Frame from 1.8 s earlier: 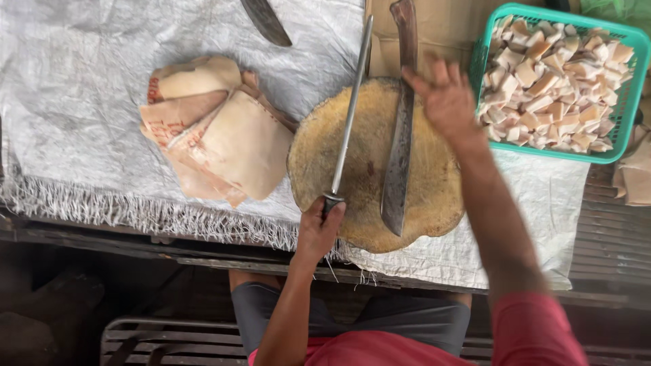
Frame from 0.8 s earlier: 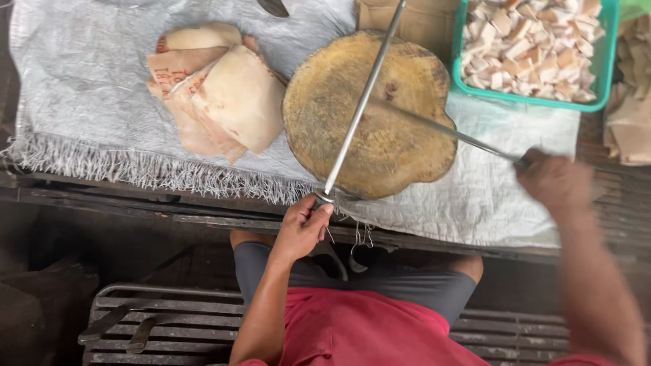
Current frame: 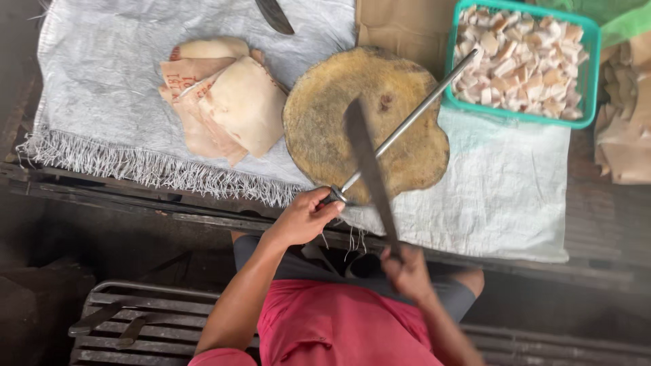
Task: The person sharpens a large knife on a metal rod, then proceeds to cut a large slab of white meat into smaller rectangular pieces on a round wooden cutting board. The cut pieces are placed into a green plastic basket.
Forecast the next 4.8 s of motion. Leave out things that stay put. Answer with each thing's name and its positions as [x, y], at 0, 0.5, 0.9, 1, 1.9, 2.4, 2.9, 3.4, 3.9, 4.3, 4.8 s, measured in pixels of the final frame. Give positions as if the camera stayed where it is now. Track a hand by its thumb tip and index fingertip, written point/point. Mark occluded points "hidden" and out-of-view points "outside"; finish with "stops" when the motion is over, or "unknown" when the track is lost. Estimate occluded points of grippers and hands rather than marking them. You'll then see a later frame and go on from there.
metal sharpening rod: [399, 132] [349, 166] [351, 205] [372, 197] [382, 150] [378, 157] [383, 167] [382, 142] [361, 139] [341, 153] [385, 116]
large knife with wooden handle: [378, 193] [345, 204] [454, 192] [495, 145] [371, 202] [345, 210] [471, 140] [368, 184] [348, 195] [457, 178] [374, 182]
left hand: [343, 204]/[337, 208] [323, 217]/[316, 228] [307, 258]/[309, 258] [322, 255]/[325, 251] [336, 216]/[331, 217] [335, 212]/[330, 217] [334, 229]/[330, 234] [339, 201]/[336, 208] [328, 206]/[323, 216] [312, 221]/[310, 230] [344, 196]/[340, 199]
right hand: [397, 243]/[393, 235] [375, 254]/[377, 248] [447, 212]/[453, 206] [455, 212]/[457, 206] [383, 256]/[382, 253] [372, 255]/[374, 250] [450, 206]/[451, 203] [378, 241]/[376, 244] [372, 245]/[374, 244] [451, 195]/[452, 194] [379, 239]/[377, 243]

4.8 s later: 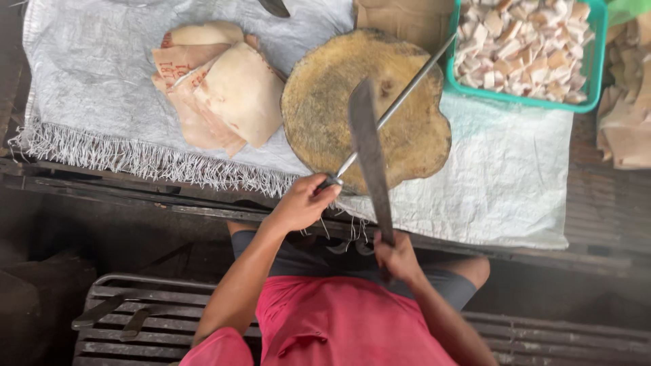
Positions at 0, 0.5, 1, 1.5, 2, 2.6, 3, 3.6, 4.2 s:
metal sharpening rod: [387, 116] [376, 121] [350, 97] [280, 26] [268, 40] [291, 52] stops
large knife with wooden handle: [375, 175] [361, 183] [358, 154] [319, 42] [287, 40] [293, 69] [303, 88] [266, 84] [424, 110]
pork skin slab with red ring stamp: [245, 93] [245, 93] [245, 93] [245, 93] [245, 93] [261, 103] [259, 97] [255, 100] [387, 101]
left hand: [343, 192]/[339, 195] [336, 198]/[331, 204] [318, 172]/[317, 177] [288, 86]/[283, 95] [273, 78]/[268, 81] [246, 97]/[232, 81] [258, 107]/[249, 100] [259, 113]/[250, 106] [372, 138]/[373, 127]
right hand: [381, 233]/[380, 237] [377, 238]/[375, 239] [369, 220]/[368, 220] [319, 114]/[319, 109] [287, 100]/[289, 100] [300, 120]/[297, 118] [314, 140]/[311, 136] [280, 129]/[279, 131] [407, 173]/[403, 174]

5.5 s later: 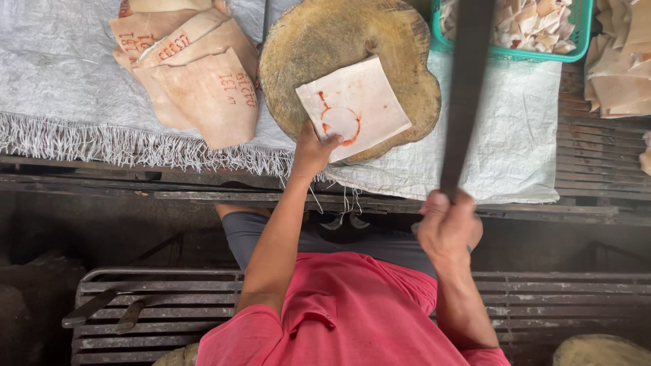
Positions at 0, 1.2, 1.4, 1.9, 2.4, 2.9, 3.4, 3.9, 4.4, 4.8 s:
large knife with wooden handle: [463, 107] [391, 131] [368, 142] [400, 127] [385, 131] [374, 131] [460, 101] [387, 142] [428, 105] [369, 145]
pork skin slab with red ring stamp: [354, 108] [354, 134] [333, 145] [346, 142] [331, 118] [338, 138] [341, 136] [328, 134] [339, 128] [332, 133]
plain rectangular pork skin piece: hidden hidden [390, 121] [422, 106] [435, 86] stops
left hand: [340, 137]/[325, 123] [338, 162]/[332, 145] [331, 165]/[325, 143] [325, 146]/[334, 128] [328, 139]/[323, 121] [310, 133]/[304, 124] [314, 131]/[308, 123] [312, 132]/[308, 125] [316, 123]/[309, 111] [314, 123]/[308, 113]
right hand: [436, 199]/[439, 198] [394, 192]/[402, 192] [387, 199]/[398, 197] [411, 184]/[419, 186] [398, 192]/[406, 176] [392, 201]/[399, 175] [423, 201]/[443, 182] [399, 205]/[407, 178] [420, 200]/[441, 181] [392, 203]/[397, 177]

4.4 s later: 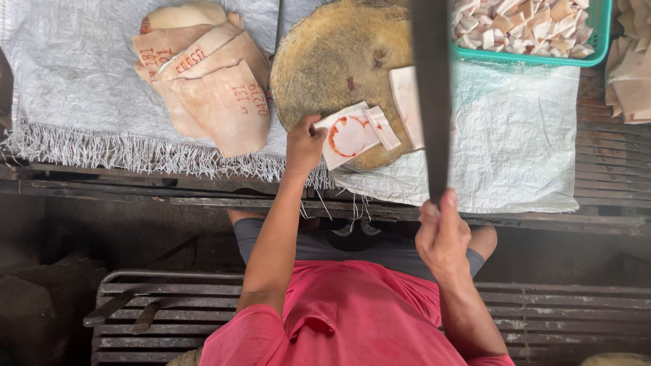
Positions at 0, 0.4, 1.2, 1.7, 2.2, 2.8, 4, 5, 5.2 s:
large knife with wooden handle: [435, 112] [378, 152] [363, 152] [387, 133] [392, 131] [378, 146] [375, 140] [440, 147] [434, 146]
pork skin slab with red ring stamp: [348, 134] [341, 140] [347, 141] [361, 146] [359, 139] [354, 142] [351, 137] [376, 140] [376, 140]
left hand: [324, 129]/[318, 118] [322, 130]/[317, 120] [326, 132]/[316, 117] [355, 140]/[350, 125] [344, 160]/[339, 133] [341, 159]/[339, 140] [349, 152]/[343, 134] [383, 120]/[405, 101] [380, 125]/[390, 111]
right hand: [429, 207]/[450, 189] [402, 209]/[406, 183] [396, 213]/[397, 186] [401, 198]/[407, 170] [407, 200]/[416, 173] [405, 212]/[405, 184] [404, 213]/[406, 187] [438, 203]/[449, 183] [433, 202]/[446, 183]

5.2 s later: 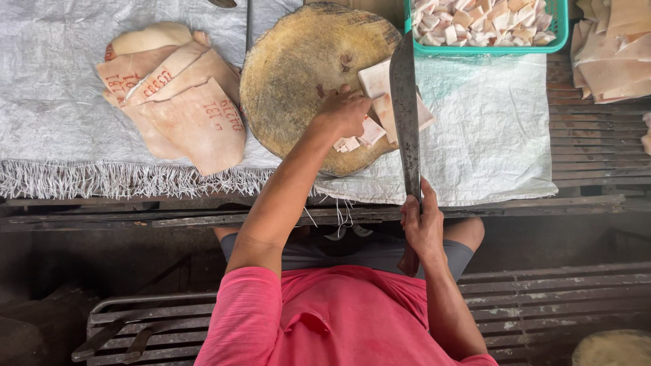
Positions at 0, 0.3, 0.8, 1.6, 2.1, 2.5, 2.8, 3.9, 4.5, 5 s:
large knife with wooden handle: [408, 142] [407, 142] [385, 143] [367, 138] [387, 122] [361, 143] [359, 149] [345, 160] [400, 139] [401, 127]
pork skin strip with red mark: [371, 130] [371, 130] [356, 116] [336, 141] [334, 144] [332, 148] [339, 145] [331, 149] [354, 140] [354, 140]
pork skin strip with red mark: [359, 116] [359, 116] [359, 116] [359, 116] [359, 116] [359, 116] [359, 116] [359, 116] [373, 103] [362, 105]
left hand: [353, 126]/[362, 111] [350, 111]/[352, 101] [348, 111]/[342, 111] [334, 148]/[326, 130] [323, 165]/[316, 143] [324, 164]/[318, 144] [332, 160]/[325, 144] [328, 162]/[313, 138] [369, 99]/[362, 91] [344, 105]/[335, 98]
right hand: [412, 199]/[423, 178] [410, 200]/[421, 180] [394, 203]/[404, 178] [389, 198]/[394, 171] [402, 204]/[413, 181] [391, 204]/[392, 179] [389, 213]/[389, 186] [385, 222]/[378, 192] [412, 201]/[419, 173] [411, 194]/[418, 169]

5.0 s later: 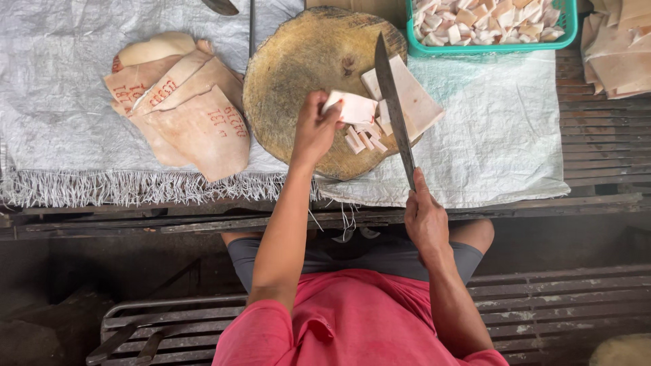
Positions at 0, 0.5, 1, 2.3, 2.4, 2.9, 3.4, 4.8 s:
large knife with wooden handle: [400, 127] [395, 136] [363, 138] [357, 149] [368, 140] [352, 149] [346, 153] [376, 157]
pork skin strip with red mark: [350, 108] [367, 136] [321, 147] [332, 147] [332, 149] [329, 150] [327, 149] [336, 147]
tan pork skin strip: [391, 116] [391, 116] [391, 116] [391, 116] [391, 116] [391, 116] [391, 116] [304, 84]
left hand: [341, 107]/[333, 100] [354, 131]/[375, 107] [316, 146]/[304, 133] [329, 166]/[319, 146] [330, 165]/[319, 144] [328, 164]/[317, 146] [328, 164]/[317, 150] [306, 93]/[299, 80]
right hand: [412, 195]/[418, 169] [410, 202]/[416, 170] [385, 205]/[390, 176] [390, 213]/[388, 185] [397, 212]/[400, 185] [386, 214]/[386, 187] [382, 217]/[381, 189] [397, 217]/[402, 187]

